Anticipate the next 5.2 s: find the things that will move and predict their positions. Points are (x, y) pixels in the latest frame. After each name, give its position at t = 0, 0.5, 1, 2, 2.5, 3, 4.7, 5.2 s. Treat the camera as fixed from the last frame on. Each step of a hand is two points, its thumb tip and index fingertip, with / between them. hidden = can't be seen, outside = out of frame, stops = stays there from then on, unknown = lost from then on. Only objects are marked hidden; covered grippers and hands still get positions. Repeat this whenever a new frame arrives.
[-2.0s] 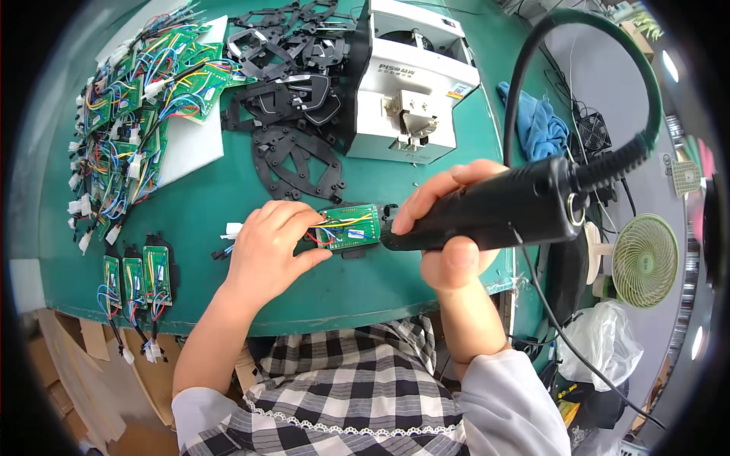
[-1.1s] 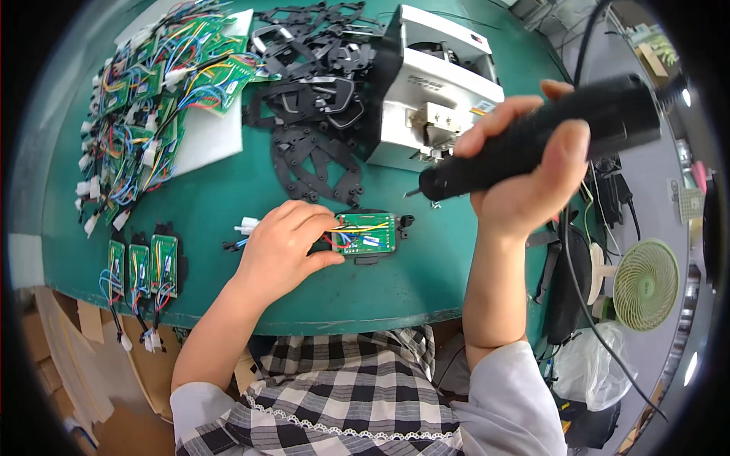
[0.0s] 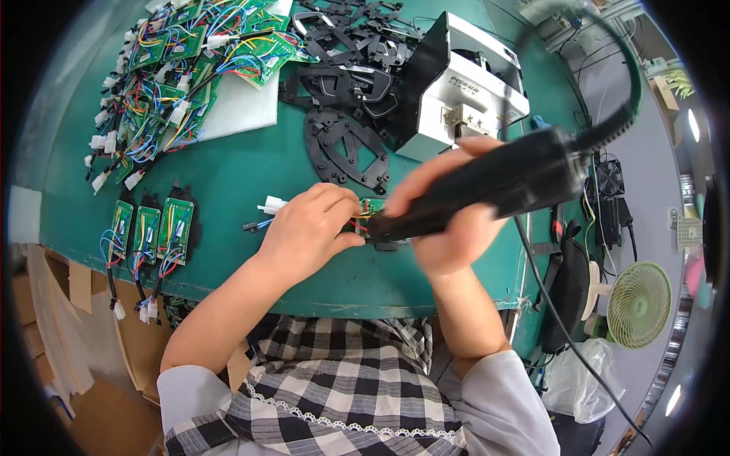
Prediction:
black electric screwdriver: (485, 186) (561, 189) (583, 131) (508, 153) (506, 155) (470, 127) (509, 185) (516, 189)
green wired circuit board on black bracket: (370, 217) (384, 221) (390, 223) (389, 225) (388, 229) (386, 225) (95, 223) (95, 223)
left hand: (353, 240)/(353, 212) (354, 243)/(354, 215) (357, 245)/(359, 217) (373, 230)/(361, 204) (375, 236)/(363, 210) (366, 243)/(361, 208) (320, 89)/(311, 71) (343, 33)/(347, 24)
right hand: (488, 222)/(465, 136) (612, 195)/(584, 141) (608, 115)/(595, 100) (569, 155)/(512, 90) (561, 162)/(506, 93) (434, 137)/(449, 90) (559, 176)/(529, 146) (559, 181)/(531, 151)

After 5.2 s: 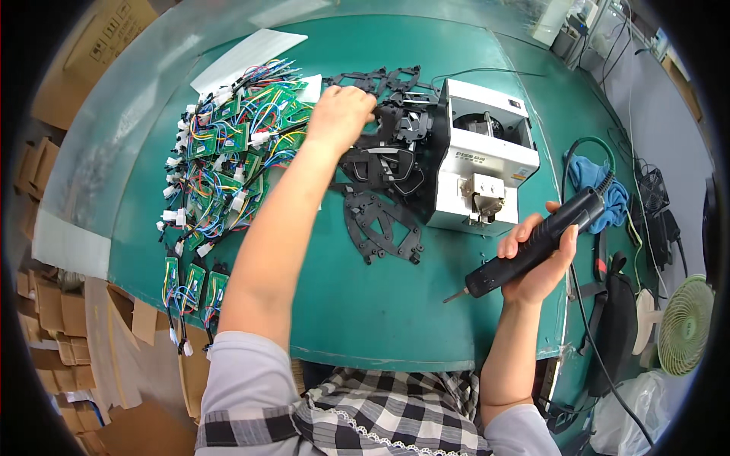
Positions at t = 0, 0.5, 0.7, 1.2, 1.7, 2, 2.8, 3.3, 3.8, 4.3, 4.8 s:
black electric screwdriver: (536, 244) (554, 249) (550, 247) (548, 246) (592, 231) (584, 187) (538, 234) (509, 235) (522, 230) (571, 172) (552, 223)
green circuit board with wires: (303, 148) (303, 148) (304, 147) (327, 184) (328, 198) (328, 198) (413, 296) (412, 296) (411, 296) (420, 292) (421, 290)
left hand: (370, 113)/(372, 103) (416, 273)/(402, 245) (312, 164)/(282, 149) (316, 191)/(303, 180) (319, 208)/(306, 195) (323, 223)/(309, 196) (399, 317)/(403, 289) (399, 314)/(404, 286) (398, 319)/(405, 287) (406, 315)/(403, 272) (407, 314)/(399, 273)
right hand: (578, 228)/(549, 203) (600, 238)/(573, 203) (597, 235)/(568, 203) (590, 233)/(564, 203) (631, 238)/(610, 185) (584, 178)/(591, 138) (541, 243)/(535, 183) (483, 255)/(493, 195) (518, 246)/(515, 184) (564, 160)/(569, 122) (560, 237)/(542, 172)

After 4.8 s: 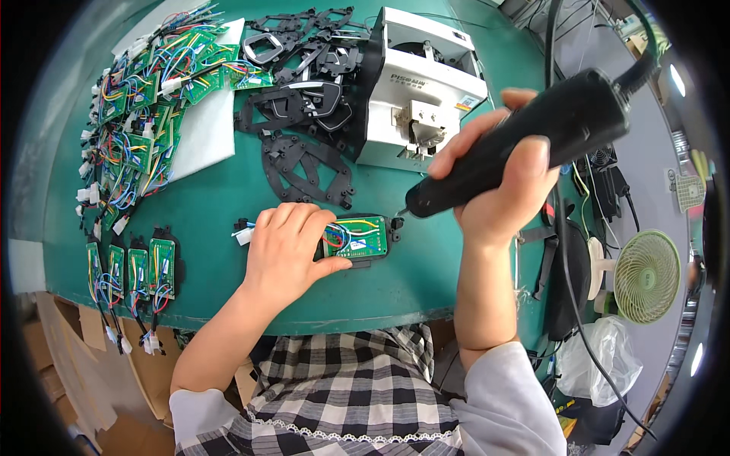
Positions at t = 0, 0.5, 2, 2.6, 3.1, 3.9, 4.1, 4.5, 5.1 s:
black electric screwdriver: (519, 144) (485, 196) (392, 122) (456, 114) (534, 97) (383, 190) (378, 202) (480, 169) (506, 170)
black plastic bracket: (358, 239) (359, 240) (358, 244) (361, 242) (360, 243) (355, 263) (363, 256) (377, 244) hidden
green circuit board with wires: (356, 237) (356, 236) (360, 240) (360, 240) (358, 241) (338, 247) (353, 243) (380, 237) (87, 266)
left hand: (343, 267)/(329, 221) (343, 264)/(331, 220) (335, 266)/(330, 236) (337, 271)/(328, 235) (329, 244)/(326, 233) (328, 239)/(325, 234) (323, 242)/(324, 235) (356, 266)/(356, 224) (81, 265)/(76, 259)
right hand: (541, 151)/(500, 93) (459, 232)/(454, 154) (333, 147)/(356, 95) (449, 117)/(438, 66) (544, 71)/(521, 47) (331, 258)/(353, 146) (334, 271)/(345, 149) (570, 156)/(500, 92) (557, 152)/(518, 124)

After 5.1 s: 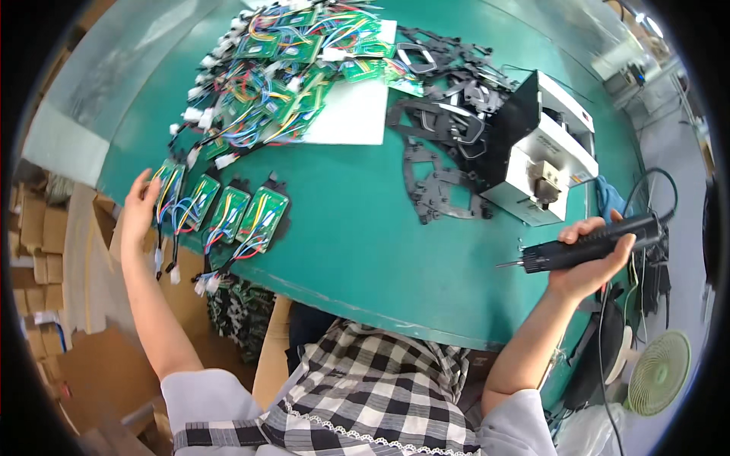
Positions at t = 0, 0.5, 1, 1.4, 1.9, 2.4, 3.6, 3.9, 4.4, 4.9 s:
black electric screwdriver: (593, 244) (577, 252) (589, 264) (585, 258) (585, 257) (624, 251) (601, 226) (588, 221) (622, 232) (642, 198)
green circuit board with wires: (403, 79) (403, 79) (403, 79) (403, 79) (413, 84) (440, 245) (455, 262) stops
left hand: (155, 178)/(149, 171) (430, 128)/(428, 95) (420, 255)/(450, 261) (426, 289)/(462, 260) (396, 102)/(400, 79) (418, 265)/(425, 244) (435, 283)/(447, 252) stops
right hand: (634, 240)/(612, 209) (617, 251)/(596, 217) (630, 266)/(614, 225) (624, 261)/(605, 222) (623, 257)/(604, 221) (659, 271)/(643, 217) (600, 224)/(597, 186) (583, 228)/(569, 185) (644, 238)/(629, 193) (653, 192)/(640, 159)

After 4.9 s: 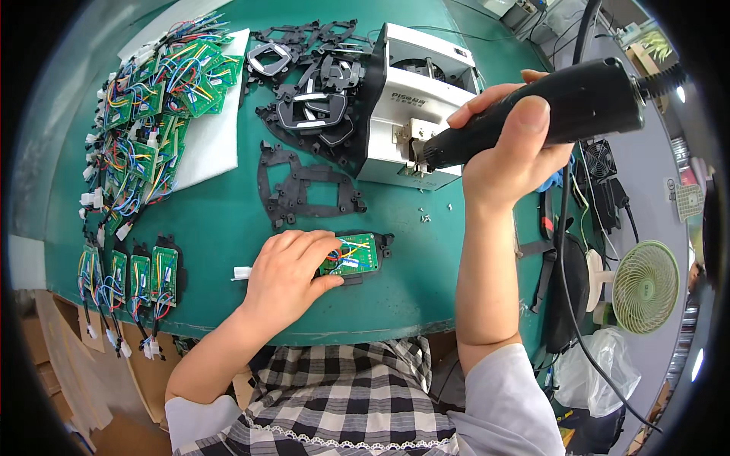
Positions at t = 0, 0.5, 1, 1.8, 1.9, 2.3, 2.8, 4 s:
black electric screwdriver: (534, 116) (473, 201) (467, 224) (495, 152) (449, 152) (363, 139) (490, 134) (387, 196)
green circuit board with wires: (348, 254) (346, 249) (346, 247) (350, 248) (349, 248) (341, 253) (349, 249) (327, 259)
left hand: (337, 283)/(336, 246) (337, 277)/(330, 229) (331, 277)/(319, 240) (333, 276)/(330, 248) (334, 275)/(332, 248) (334, 272)/(332, 247) (342, 282)/(328, 250) (330, 250)/(325, 243)
right hand: (542, 103)/(523, 70) (456, 223)/(450, 161) (430, 275)/(434, 177) (542, 163)/(492, 91) (459, 172)/(429, 101) (303, 198)/(329, 122) (533, 131)/(487, 71) (351, 247)/(370, 151)

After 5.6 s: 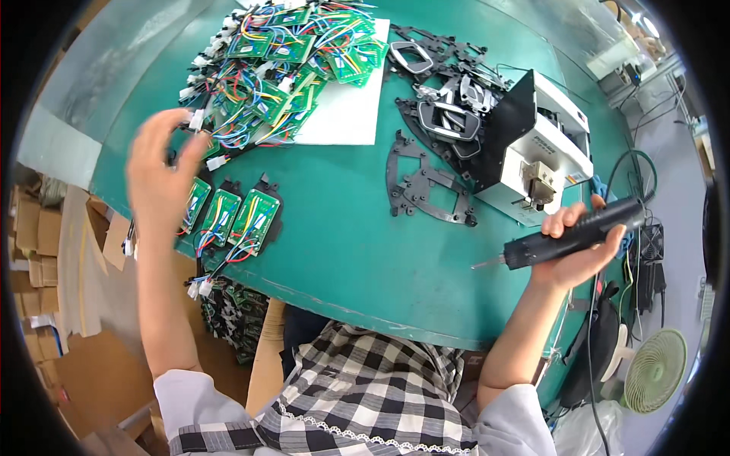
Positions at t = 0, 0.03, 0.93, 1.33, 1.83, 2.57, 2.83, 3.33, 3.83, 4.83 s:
black electric screwdriver: (575, 233) (573, 232) (562, 238) (573, 244) (575, 245) (640, 210) (635, 198) (602, 230) (580, 230) (630, 198)
black plastic bracket: hidden hidden (442, 128) (437, 161) (443, 267) (443, 267) (443, 267) (447, 269) (445, 270) (451, 263)
green circuit board with wires: (269, 103) (269, 103) (269, 103) (269, 103) (257, 103) (469, 199) (454, 221) (458, 266) (456, 266) (462, 258)
left hand: (195, 146)/(180, 125) (244, 133)/(231, 108) (464, 135)/(434, 115) (410, 172)/(422, 154) (238, 118)/(259, 81) (415, 226)/(422, 166) (414, 249)/(416, 200) (431, 287)/(442, 248) (430, 286)/(440, 250) (430, 283)/(442, 237)
right hand: (622, 233)/(595, 193) (618, 230)/(592, 192) (606, 239)/(580, 200) (617, 248)/(596, 206) (619, 246)/(597, 206) (665, 217)/(648, 173) (651, 188)/(640, 163) (620, 242)/(598, 187) (577, 245)/(562, 193) (649, 199)/(623, 154)

